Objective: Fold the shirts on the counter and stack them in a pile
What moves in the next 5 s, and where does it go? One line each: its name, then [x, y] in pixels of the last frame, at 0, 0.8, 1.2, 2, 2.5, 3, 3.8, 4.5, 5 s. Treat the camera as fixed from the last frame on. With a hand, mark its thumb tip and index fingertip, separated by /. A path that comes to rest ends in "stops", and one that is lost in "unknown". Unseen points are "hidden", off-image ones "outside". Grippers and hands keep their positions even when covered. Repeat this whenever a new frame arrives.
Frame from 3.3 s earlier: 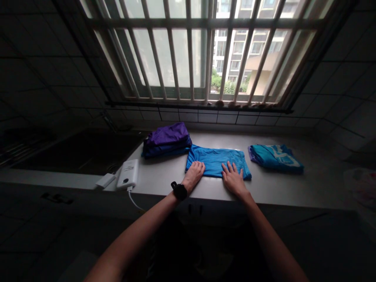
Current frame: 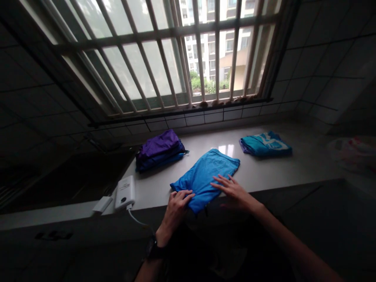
blue shirt: [205, 177] [216, 167] [221, 167] [157, 142] [162, 140] [156, 143] stops
teal shirt with white print: [266, 144] [266, 144] [266, 144] [266, 144] [266, 144] [266, 144] [266, 143] [243, 134] [223, 157]
left hand: [186, 203]/[197, 194] [205, 162]/[198, 157] [216, 164]/[209, 158] [159, 139]/[149, 136] [162, 142]/[160, 138] [184, 148]/[181, 144] [214, 177]/[212, 176] [210, 174]/[210, 171] [212, 176]/[213, 168]
right hand: [221, 205]/[209, 186] [229, 169]/[230, 159] [231, 166]/[232, 159] [231, 167]/[232, 162] [231, 168]/[232, 163] [231, 167]/[231, 162] [249, 145]/[252, 140] [256, 123]/[253, 122] [223, 158]/[222, 156]

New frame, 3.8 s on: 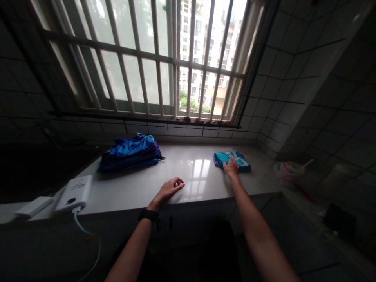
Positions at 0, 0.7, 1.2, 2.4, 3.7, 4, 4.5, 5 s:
teal shirt with white print: [233, 161] [215, 150] [197, 169] [189, 182] [188, 176] [185, 172] [180, 174] [183, 171]
left hand: [184, 185]/[183, 185] [181, 181]/[182, 180] [183, 184]/[186, 177] [184, 185]/[184, 179] [178, 182]/[176, 178] [165, 172]/[166, 173] [158, 169]/[168, 166] [158, 168]/[172, 165]
right hand: [219, 160]/[222, 156] [225, 142]/[223, 141] [196, 169]/[196, 167] [195, 170]/[195, 170] [198, 168]/[200, 170] [199, 166]/[202, 163] [192, 174]/[193, 170] [198, 168]/[198, 176]

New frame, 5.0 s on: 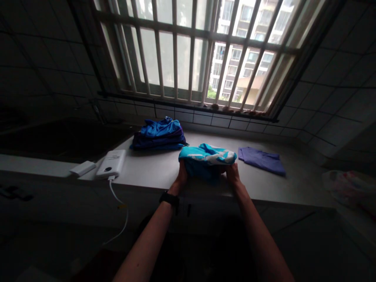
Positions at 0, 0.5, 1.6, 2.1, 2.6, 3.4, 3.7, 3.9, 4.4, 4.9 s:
teal shirt with white print: [207, 159] [214, 162] [209, 161] [213, 166] [209, 162] [204, 157] [207, 158] [212, 164] [205, 159] [205, 151]
left hand: [184, 151]/[197, 151] [208, 172]/[207, 167] [192, 158]/[190, 155] [201, 167]/[199, 165] [202, 163]/[198, 147] [177, 146]/[178, 138] [203, 169]/[205, 155] [199, 159]/[199, 158] [202, 170]/[203, 158] [173, 144]/[175, 140]
right hand: [224, 159]/[222, 167] [218, 167]/[218, 160] [234, 157]/[239, 155] [232, 156]/[230, 163] [222, 159]/[225, 152] [237, 158]/[235, 155] [231, 157]/[228, 157] [231, 159]/[228, 160] [225, 158]/[232, 150] [240, 159]/[237, 158]

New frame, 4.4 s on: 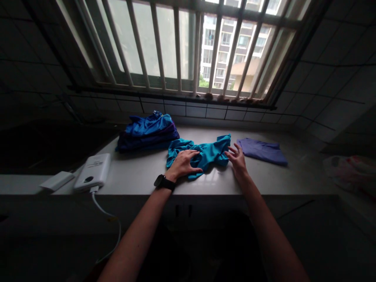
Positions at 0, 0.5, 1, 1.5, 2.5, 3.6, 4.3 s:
teal shirt with white print: [203, 155] [202, 147] [203, 155] [205, 155] [204, 167] [216, 183] [203, 181]
left hand: [200, 168]/[201, 155] [165, 143]/[167, 137] [182, 159]/[189, 150] [193, 157]/[196, 158] [158, 115]/[160, 121] [200, 167]/[192, 150] [185, 137]/[184, 127]
right hand: [224, 152]/[230, 143] [241, 153]/[237, 152] [222, 164]/[216, 155] [219, 164]/[210, 153] [238, 140]/[243, 141] [230, 139]/[224, 141] [235, 112]/[234, 110]

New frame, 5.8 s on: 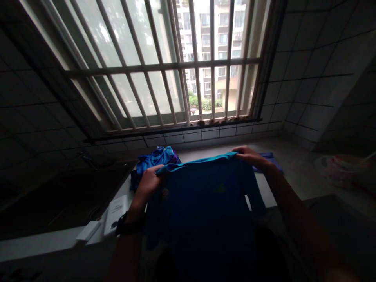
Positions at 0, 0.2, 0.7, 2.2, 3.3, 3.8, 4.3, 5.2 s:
teal shirt with white print: [203, 211] [202, 195] [204, 198] [200, 201] [197, 199] [207, 198] [210, 198] [204, 181]
left hand: [171, 169]/[169, 174] [173, 157]/[174, 152] [199, 189]/[195, 182] [198, 183]/[194, 174] [161, 179]/[156, 184] [197, 190]/[197, 180] [204, 184]/[202, 181] [180, 135]/[178, 133]
right hand: [227, 155]/[227, 157] [227, 145]/[224, 138] [214, 184]/[215, 175] [219, 182]/[216, 181] [216, 187]/[214, 178] [216, 187]/[213, 178] [217, 185]/[213, 179] [221, 130]/[221, 127]

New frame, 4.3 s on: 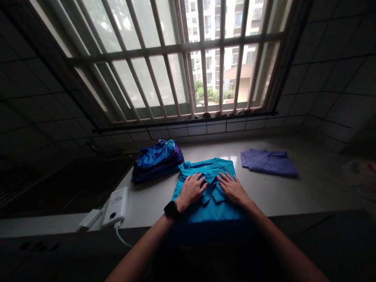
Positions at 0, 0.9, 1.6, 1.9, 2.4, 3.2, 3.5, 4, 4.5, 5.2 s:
teal shirt with white print: [210, 197] [205, 180] [207, 184] [208, 187] [204, 190] [207, 190] [210, 189] [212, 185] [208, 178] [202, 198]
left hand: [205, 183]/[204, 179] [180, 129]/[179, 127] [166, 205]/[174, 194] [187, 192]/[190, 182] [197, 207]/[193, 198] [199, 225]/[196, 204] [181, 221]/[197, 209] [182, 181]/[186, 174] [193, 185]/[195, 178] [177, 224]/[193, 215]
right hand: [220, 185]/[216, 178] [227, 125]/[227, 121] [258, 194]/[245, 189] [234, 188]/[232, 178] [230, 170]/[224, 163] [227, 194]/[221, 183] [227, 223]/[215, 208] [238, 185]/[224, 171] [217, 191]/[214, 181] [225, 231]/[212, 217]

